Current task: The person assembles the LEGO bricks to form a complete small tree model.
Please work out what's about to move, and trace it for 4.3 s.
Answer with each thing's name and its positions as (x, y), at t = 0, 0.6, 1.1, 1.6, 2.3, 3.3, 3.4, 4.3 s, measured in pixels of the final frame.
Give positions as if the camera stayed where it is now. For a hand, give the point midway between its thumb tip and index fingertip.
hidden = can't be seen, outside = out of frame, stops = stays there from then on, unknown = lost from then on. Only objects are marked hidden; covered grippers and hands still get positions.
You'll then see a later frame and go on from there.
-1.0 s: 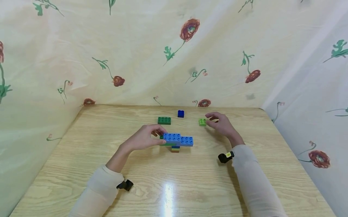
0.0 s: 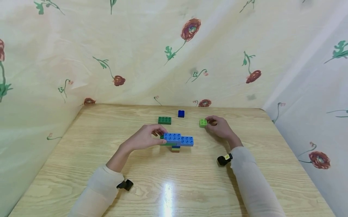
lime green square LEGO brick: (203, 123) (201, 125) (191, 131) (187, 136) stops
right hand: (212, 123) (210, 125) (200, 131) (196, 137) (194, 139) stops

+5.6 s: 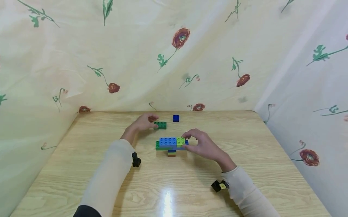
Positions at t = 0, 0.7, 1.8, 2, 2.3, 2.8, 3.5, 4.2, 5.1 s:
dark green rectangular LEGO brick: (160, 125) (159, 125) (160, 116) (161, 118) (162, 123) (167, 132) (172, 139) stops
left hand: (164, 122) (162, 124) (163, 117) (163, 119) (164, 123) (169, 133) (173, 140) stops

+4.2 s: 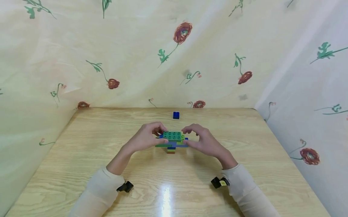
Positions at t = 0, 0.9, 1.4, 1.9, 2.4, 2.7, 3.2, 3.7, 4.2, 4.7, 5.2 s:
right hand: (188, 137) (184, 138) (184, 137) (185, 137) (184, 137) (185, 136) (189, 116) (187, 109) (184, 114) (183, 114) (184, 112)

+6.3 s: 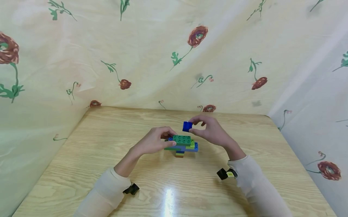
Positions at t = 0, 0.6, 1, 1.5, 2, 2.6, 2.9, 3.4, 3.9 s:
lime green square LEGO brick: (191, 145) (191, 145) (191, 145) (191, 145) (191, 145) (191, 145) (190, 146) (192, 136) (191, 133)
dark green rectangular LEGO brick: (182, 140) (181, 143) (181, 143) (182, 144) (182, 144) (182, 144) (182, 143) (182, 133) (183, 128)
dark blue square LEGO brick: (187, 127) (183, 136) (183, 137) (184, 137) (183, 137) (183, 137) (183, 136) (182, 127) (184, 123)
multicolored LEGO tree model: (180, 149) (181, 149) (181, 149) (181, 149) (181, 149) (181, 149) (181, 148) (181, 141) (182, 138)
left hand: (182, 140) (183, 140) (183, 140) (189, 137) (188, 137) (187, 138) (186, 137) (184, 133) (185, 129)
right hand: (195, 127) (191, 137) (191, 138) (192, 138) (191, 139) (191, 139) (190, 138) (193, 133) (193, 128)

